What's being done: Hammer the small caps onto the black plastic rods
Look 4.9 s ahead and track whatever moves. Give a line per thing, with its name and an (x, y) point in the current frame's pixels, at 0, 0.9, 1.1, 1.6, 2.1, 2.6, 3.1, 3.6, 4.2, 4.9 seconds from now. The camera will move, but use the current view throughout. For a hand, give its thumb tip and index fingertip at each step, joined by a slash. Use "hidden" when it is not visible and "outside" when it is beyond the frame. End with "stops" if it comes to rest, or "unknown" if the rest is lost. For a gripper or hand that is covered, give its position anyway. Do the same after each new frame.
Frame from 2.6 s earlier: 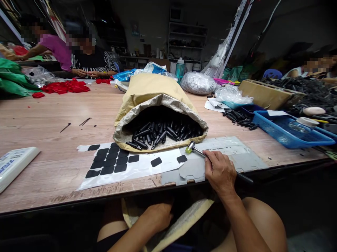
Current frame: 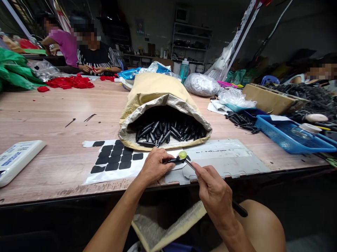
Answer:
small mallet with yellow tip and black handle: (211, 182) (223, 166) (224, 167) (223, 167) (223, 167) (224, 167) (223, 167) (215, 179) (214, 180) (221, 168)
black plastic rod: (147, 144) (147, 144) (147, 144) (147, 144) (147, 144) (147, 142) (174, 163) stops
left hand: (174, 163)/(176, 160) (171, 164)/(174, 159) (172, 164)/(174, 159) (175, 203)/(177, 198) (170, 207)/(173, 197) (146, 143)/(147, 139) (175, 165)/(174, 163) stops
right hand: (202, 173)/(193, 162) (208, 155)/(209, 156) (207, 154)/(208, 155) (206, 154)/(208, 155) (206, 155)/(208, 154) (207, 155)/(208, 154) (206, 155)/(207, 154) (200, 162)/(194, 153) (197, 166)/(190, 155) (203, 156)/(201, 152)

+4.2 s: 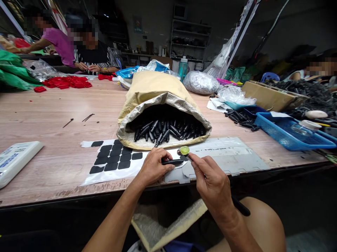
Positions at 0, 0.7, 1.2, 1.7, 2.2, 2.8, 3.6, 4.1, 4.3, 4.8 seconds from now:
small mallet with yellow tip and black handle: (213, 179) (221, 167) (220, 166) (221, 166) (221, 167) (221, 166) (221, 166) (216, 175) (211, 176) (207, 179)
black plastic rod: (165, 137) (165, 137) (165, 137) (165, 137) (165, 137) (165, 136) (172, 159) stops
right hand: (196, 165)/(189, 154) (203, 155)/(200, 151) (202, 156)/(201, 152) (202, 156)/(201, 152) (202, 156)/(201, 152) (202, 156)/(201, 152) (202, 155)/(201, 152) (201, 159)/(195, 154) (193, 163)/(187, 154) (191, 167)/(183, 156)

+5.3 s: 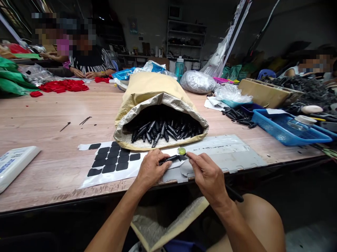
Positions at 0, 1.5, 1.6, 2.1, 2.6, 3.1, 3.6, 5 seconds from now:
small mallet with yellow tip and black handle: (210, 174) (224, 165) stops
left hand: (170, 162)/(172, 159) (170, 159)/(171, 165) (170, 159)/(171, 165) (170, 159)/(168, 168) (170, 160)/(169, 168) (170, 161)/(171, 165) (171, 162)/(171, 164) unknown
right hand: (194, 160)/(188, 152) (178, 166)/(176, 159) (178, 166)/(176, 159) (178, 167)/(176, 159) (174, 166)/(177, 164) (176, 164)/(179, 164) (179, 165)/(179, 160) (196, 165)/(193, 155)

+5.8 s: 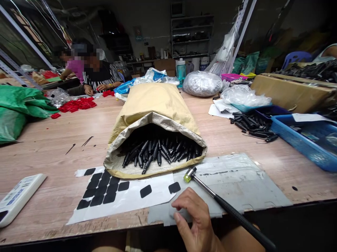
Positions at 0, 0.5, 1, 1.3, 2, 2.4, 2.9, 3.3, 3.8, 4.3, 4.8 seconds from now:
small mallet with yellow tip and black handle: (225, 204) (225, 204) (225, 204) (225, 204) (223, 204) (198, 227) (185, 231) (197, 224) (210, 189) stops
black plastic rod: hidden hidden hidden hidden (154, 190) (154, 190) (153, 190) (156, 191) (152, 185) (151, 185) outside
tan woven sack: hidden (163, 249) (164, 251) outside stops
right hand: (178, 217)/(174, 210) outside outside outside/(198, 232) (208, 193)/(209, 192) (187, 214)/(183, 198) (175, 219)/(165, 199) (185, 208)/(182, 189) (198, 184)/(194, 176) stops

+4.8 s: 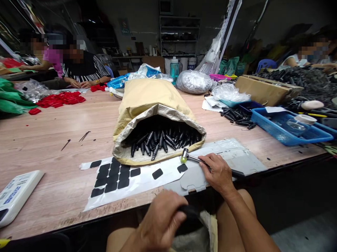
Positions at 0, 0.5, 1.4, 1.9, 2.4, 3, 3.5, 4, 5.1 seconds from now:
small mallet with yellow tip and black handle: (213, 165) (213, 165) (213, 165) (214, 166) (204, 181) (207, 182) (216, 165) stops
black plastic rod: (155, 152) (155, 152) (156, 154) (169, 169) (167, 171) (167, 170) (167, 169) (167, 170) hidden
right hand: (203, 163)/(199, 158) (203, 163)/(200, 158) (203, 163)/(200, 159) (202, 163)/(199, 158) (195, 175)/(187, 166) (197, 176)/(189, 166) (205, 160)/(200, 157) stops

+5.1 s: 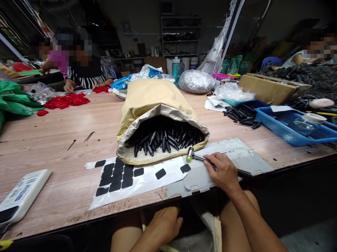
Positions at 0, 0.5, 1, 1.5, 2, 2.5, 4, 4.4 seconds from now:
small mallet with yellow tip and black handle: (220, 165) (219, 165) (219, 164) (220, 164) (206, 183) (210, 185) (218, 162) (218, 162)
black plastic rod: (151, 150) (149, 150) (159, 158) (169, 171) (169, 170) (169, 171) (172, 171) hidden
right hand: (207, 161)/(204, 157) (207, 161)/(204, 157) (207, 161)/(204, 157) (206, 160)/(205, 157) (194, 178)/(185, 167) (198, 177)/(188, 167) (204, 156)/(202, 153) (205, 156)/(202, 153)

